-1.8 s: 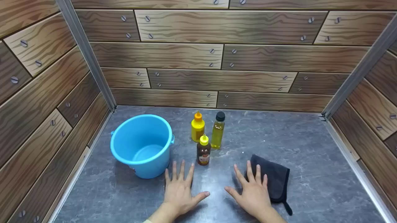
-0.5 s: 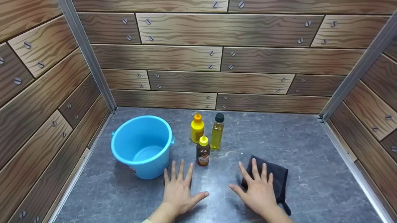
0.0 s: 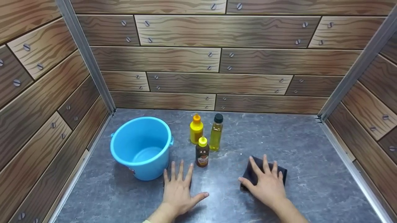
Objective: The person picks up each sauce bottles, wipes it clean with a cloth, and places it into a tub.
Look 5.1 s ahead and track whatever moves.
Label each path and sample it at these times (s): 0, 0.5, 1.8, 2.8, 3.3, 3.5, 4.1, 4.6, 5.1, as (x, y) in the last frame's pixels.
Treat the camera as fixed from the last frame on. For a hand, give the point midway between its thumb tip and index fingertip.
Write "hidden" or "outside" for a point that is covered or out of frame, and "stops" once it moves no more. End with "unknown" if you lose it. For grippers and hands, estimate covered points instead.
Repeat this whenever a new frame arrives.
brown sauce bottle with yellow cap: (202, 154) (202, 154) (202, 154) (202, 154) (202, 154) (202, 154) (202, 153) (205, 159) (205, 161)
dark gray cloth: (265, 178) (263, 178) (264, 177) (260, 179) (251, 176) (247, 175) (242, 176) (235, 174) (222, 171)
right hand: (249, 168) (255, 169) (255, 174) (258, 178) (254, 175) (250, 175) (243, 176) (238, 175) (224, 174)

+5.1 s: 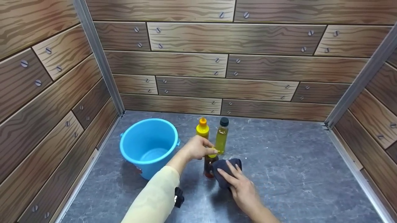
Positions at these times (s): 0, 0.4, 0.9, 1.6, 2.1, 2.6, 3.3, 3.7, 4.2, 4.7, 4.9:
dark gray cloth: (226, 173) (222, 170) (219, 168) (217, 168) (217, 169) (217, 171) (218, 179) (219, 181) (221, 181) (227, 182) (230, 181)
right hand: (228, 177) (223, 173) (219, 171) (216, 172) (217, 172) (217, 175) (218, 183) (218, 184) (219, 184) (225, 184) (228, 183)

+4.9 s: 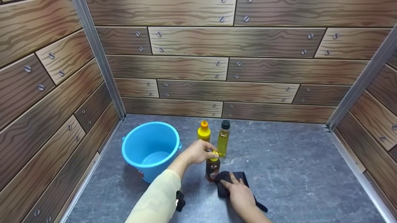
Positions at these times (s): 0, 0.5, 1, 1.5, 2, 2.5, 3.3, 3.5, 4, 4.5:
dark gray cloth: (232, 185) (233, 181) (228, 175) (224, 172) (223, 171) (221, 171) (220, 172) stops
right hand: (230, 186) (233, 184) (228, 180) (225, 176) (224, 175) (222, 175) (221, 176) stops

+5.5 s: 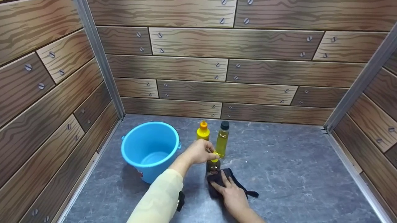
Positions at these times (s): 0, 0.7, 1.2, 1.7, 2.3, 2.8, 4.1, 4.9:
dark gray cloth: (223, 183) (226, 184) (230, 185) (237, 179) (236, 178) (234, 177) (223, 171) (221, 172)
right hand: (222, 188) (224, 189) (229, 188) (239, 183) (238, 182) (236, 180) (224, 176) (223, 178)

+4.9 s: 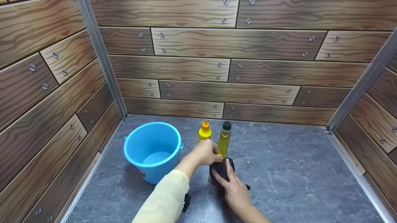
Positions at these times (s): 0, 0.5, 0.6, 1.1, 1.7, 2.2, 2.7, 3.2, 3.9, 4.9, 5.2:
dark gray cloth: (223, 172) (222, 174) (222, 175) (223, 177) (225, 183) (225, 185) (227, 186) (229, 186) (239, 187) (236, 180) (231, 177)
right hand: (225, 179) (225, 181) (225, 181) (224, 184) (224, 189) (223, 190) (224, 191) (225, 191) (238, 190) (238, 183) (232, 183)

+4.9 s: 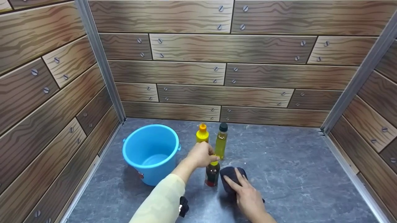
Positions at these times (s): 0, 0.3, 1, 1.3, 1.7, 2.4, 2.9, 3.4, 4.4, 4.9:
dark gray cloth: (233, 180) (228, 178) (221, 173) (221, 172) (219, 172) (219, 174) (219, 175) (219, 178) (221, 185) (222, 186)
right hand: (234, 184) (229, 183) (224, 179) (223, 178) (221, 178) (220, 179) (220, 181) (221, 183) (221, 190) (220, 192)

